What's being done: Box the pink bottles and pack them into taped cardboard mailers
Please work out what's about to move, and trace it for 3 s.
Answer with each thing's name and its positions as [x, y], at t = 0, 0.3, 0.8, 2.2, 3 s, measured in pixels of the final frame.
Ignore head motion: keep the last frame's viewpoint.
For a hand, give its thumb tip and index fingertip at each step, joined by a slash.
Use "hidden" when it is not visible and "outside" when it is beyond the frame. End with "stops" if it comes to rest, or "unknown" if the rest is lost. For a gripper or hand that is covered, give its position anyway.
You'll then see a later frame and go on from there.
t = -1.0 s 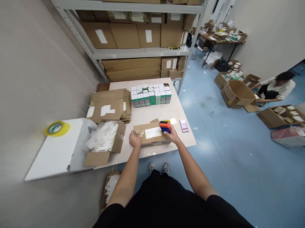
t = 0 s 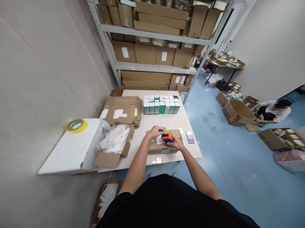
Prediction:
left hand: [166, 133]/[166, 133] [165, 130]/[164, 131] [154, 124]/[154, 125] [142, 139]/[141, 141] [143, 140]/[142, 140]

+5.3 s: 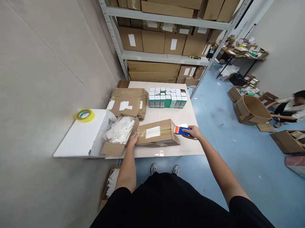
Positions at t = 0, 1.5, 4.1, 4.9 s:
taped cardboard mailer box: [156, 134] [160, 135] [168, 132] [156, 134]
orange and blue tape dispenser: [182, 131] [176, 131] [195, 133] [159, 128]
left hand: [140, 132]/[140, 134] [164, 126]/[164, 128] [155, 126]/[155, 127] [149, 123]/[145, 120]
right hand: [183, 129]/[188, 133] [176, 129]/[181, 132] [194, 132]/[200, 135] [159, 126]/[165, 129]

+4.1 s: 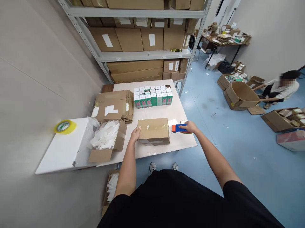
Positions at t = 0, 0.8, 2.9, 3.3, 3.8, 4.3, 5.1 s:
taped cardboard mailer box: [153, 131] [141, 135] hidden [142, 136] [155, 133] [160, 132] [160, 132]
orange and blue tape dispenser: [180, 128] [143, 128] [164, 130] [143, 128] [153, 124] [158, 128] [188, 127]
left hand: [140, 127]/[141, 128] [132, 125]/[129, 122] unknown
right hand: [179, 127]/[185, 128] [142, 126]/[148, 128] [164, 128]/[170, 131] [142, 126]/[149, 127] [150, 123]/[157, 123] [156, 127]/[162, 125] [188, 127]/[194, 127]

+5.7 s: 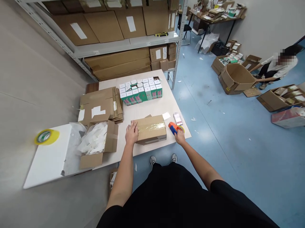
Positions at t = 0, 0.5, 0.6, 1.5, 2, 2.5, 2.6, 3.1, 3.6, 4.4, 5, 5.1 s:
taped cardboard mailer box: [150, 129] [150, 129] [150, 129] [149, 130] [137, 122] [140, 125] stops
orange and blue tape dispenser: [174, 129] [180, 132] stops
white adhesive label: [166, 116] [166, 116] [166, 116] [166, 116] [166, 116] [166, 116] [166, 116] [164, 117] [163, 120] [161, 117] [149, 118] [146, 117]
left hand: [136, 127]/[137, 122] [136, 127]/[136, 122] [136, 127]/[136, 122] [138, 128]/[134, 126] [129, 133]/[117, 124] [132, 138]/[128, 131] [132, 131]/[129, 124] [156, 118]/[153, 112] unknown
right hand: [175, 133]/[175, 131] [180, 136]/[179, 135] [180, 136]/[180, 134] [159, 122]/[161, 121] [152, 122]/[154, 120] [151, 129]/[154, 126] [151, 126]/[154, 120] [166, 115]/[167, 111] [168, 122]/[167, 117] [167, 113]/[167, 109] [157, 113]/[159, 115] [158, 112]/[159, 114]

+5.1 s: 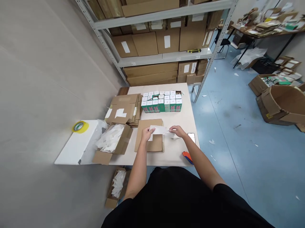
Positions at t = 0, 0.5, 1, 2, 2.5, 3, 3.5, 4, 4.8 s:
white adhesive label: [159, 130] [154, 128] [154, 133] [148, 133] [149, 132] [154, 136] [158, 135] [157, 139] [149, 134]
left hand: [154, 128]/[153, 130] [149, 130]/[149, 130] [143, 143]/[145, 141] [137, 146]/[138, 143] [140, 146]/[141, 143] [149, 148]/[149, 145] [152, 148]/[155, 146] [148, 144]/[151, 143] [131, 141]/[135, 142]
right hand: [171, 130]/[171, 132] [170, 132]/[169, 127] [145, 137]/[148, 138] [143, 147]/[146, 148] [147, 148]/[148, 148] [148, 149]/[150, 149] [154, 149]/[155, 149] [154, 149]/[155, 149] [133, 143]/[137, 143]

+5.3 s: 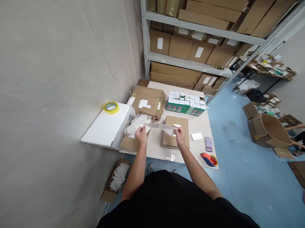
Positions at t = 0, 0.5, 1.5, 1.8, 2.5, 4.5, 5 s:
taped cardboard mailer box: [175, 133] [175, 133] [175, 133] [175, 133] [175, 133] [175, 133] [165, 129]
white adhesive label: [152, 126] [120, 134] [181, 128] [183, 132] [185, 140] [180, 138] [162, 132]
translucent label backing paper: [167, 129] [144, 126] hidden hidden hidden hidden hidden
left hand: [145, 126]/[146, 131] [117, 136]/[119, 139] [177, 133]/[173, 133] [180, 136]/[176, 137] [181, 143]/[181, 144] [181, 144]/[176, 134] [164, 138]/[163, 127]
right hand: [175, 129]/[177, 131] [143, 129]/[146, 127] [184, 133]/[183, 135] [186, 138]/[185, 140] [189, 145]/[192, 145] [183, 139]/[182, 137] [176, 138]/[180, 133]

